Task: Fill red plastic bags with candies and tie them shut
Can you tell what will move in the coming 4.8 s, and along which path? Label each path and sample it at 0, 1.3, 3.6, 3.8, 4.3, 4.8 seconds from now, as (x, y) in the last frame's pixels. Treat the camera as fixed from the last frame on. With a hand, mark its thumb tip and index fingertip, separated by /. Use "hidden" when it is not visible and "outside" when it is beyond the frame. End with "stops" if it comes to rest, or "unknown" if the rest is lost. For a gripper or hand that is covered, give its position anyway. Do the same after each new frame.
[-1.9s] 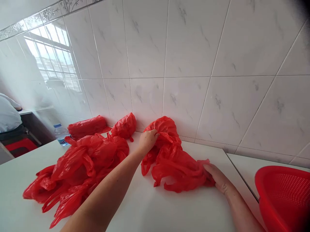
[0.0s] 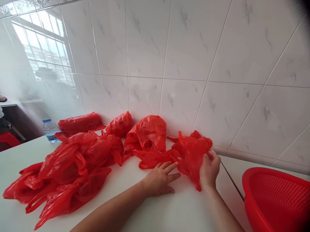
red plastic bag with handles: (194, 158) (177, 179) (161, 201) (157, 192) (169, 209) (172, 208)
left hand: (173, 192)/(181, 176) (151, 169)/(151, 170) (152, 202)/(163, 198) unknown
right hand: (206, 154)/(208, 151) (193, 161)/(189, 162) (178, 207)/(185, 217) (185, 208)/(185, 211) (177, 200)/(170, 199) (180, 190)/(177, 187)

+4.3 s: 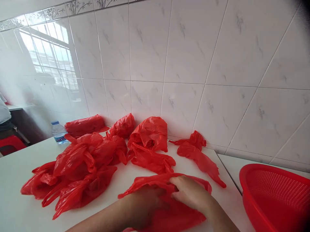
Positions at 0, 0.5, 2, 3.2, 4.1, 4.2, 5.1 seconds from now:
red plastic bag with handles: (172, 203) (175, 202) (172, 196) (172, 196) (173, 205) (170, 203) (170, 201)
flat empty red plastic bag: (152, 160) (152, 160) hidden (159, 150) stops
long crumpled red plastic bag: (201, 161) (201, 161) (183, 149) (188, 152) stops
left hand: (156, 222)/(172, 214) (162, 212)/(169, 213) unknown
right hand: (179, 193)/(173, 193) (182, 184)/(179, 182) (189, 160)/(192, 155) (194, 155)/(197, 153) (200, 177)/(194, 174) (207, 176)/(200, 174) (199, 178)/(198, 174)

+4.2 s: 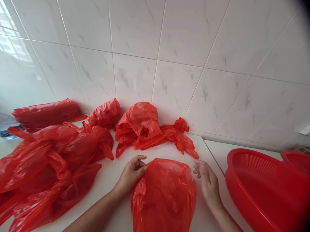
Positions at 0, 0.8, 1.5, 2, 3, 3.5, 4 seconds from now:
red plastic bag with handles: (165, 195) (165, 192) (168, 186) (172, 182) (172, 188) stops
left hand: (147, 166)/(146, 159) (145, 162)/(143, 159) (146, 168)/(146, 162) (172, 218)/(158, 209) (143, 167)/(139, 156) (141, 162)/(139, 159) (134, 157)/(132, 161)
right hand: (202, 166)/(194, 163) (196, 168)/(194, 164) (162, 194)/(163, 174) (176, 176)/(176, 163) (168, 200)/(159, 185) (168, 198)/(160, 187) (172, 197)/(162, 187)

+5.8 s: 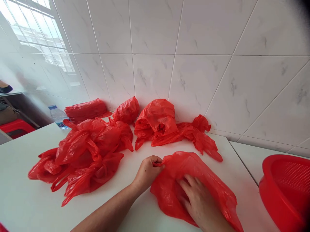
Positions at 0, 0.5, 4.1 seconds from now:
red plastic bag with handles: (190, 187) (188, 185) (185, 171)
left hand: (164, 166)/(163, 168) (162, 159)/(160, 162) (183, 199)/(186, 204)
right hand: (186, 193)/(177, 183) (187, 194)/(176, 182) (223, 180)/(212, 169)

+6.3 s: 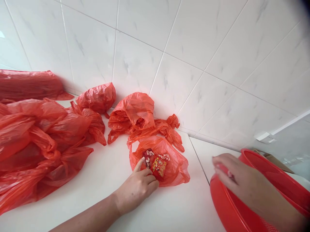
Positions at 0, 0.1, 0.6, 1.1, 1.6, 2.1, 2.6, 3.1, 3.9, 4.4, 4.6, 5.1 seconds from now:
red plastic bag with handles: (161, 161) (161, 162) (159, 163) (158, 162) (160, 162) (173, 152) (176, 150) (182, 165) (184, 173) (183, 171) (181, 171) (173, 169)
bright red candy packet: (224, 171) (200, 171) (153, 163) (153, 163) (153, 163) hidden hidden hidden hidden hidden hidden hidden
left hand: (153, 182)/(154, 190) (154, 182)/(154, 190) (155, 184)/(154, 191) (138, 153)/(127, 139) (138, 151)/(135, 146) (149, 127)/(146, 128) (148, 118)/(146, 116) (155, 123)/(151, 123) (181, 157)/(181, 149) (176, 144)/(171, 151) (173, 144)/(167, 150) (167, 147)/(165, 150)
right hand: (213, 168)/(209, 169) (199, 169)/(195, 171) (171, 148)/(166, 138) (172, 167)/(180, 153) (181, 168)/(183, 169) (207, 136)/(202, 136) (217, 132)/(211, 132) (221, 134)/(207, 139) (178, 139)/(179, 152) unknown

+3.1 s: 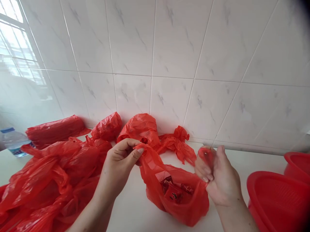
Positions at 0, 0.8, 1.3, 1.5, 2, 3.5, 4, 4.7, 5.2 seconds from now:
red plastic bag with handles: (175, 190) (185, 200) (184, 197) (184, 197) (178, 194) (186, 202) (142, 193) (101, 181) (101, 174)
left hand: (141, 146)/(140, 146) (179, 179)/(177, 169) (172, 164)/(169, 172) (170, 163)/(166, 171) (167, 167)/(164, 172) (178, 219)/(184, 178) (130, 177)/(147, 169) (91, 197)/(102, 189) (97, 188)/(104, 179)
right hand: (219, 144)/(206, 153) (173, 158)/(179, 172) unknown

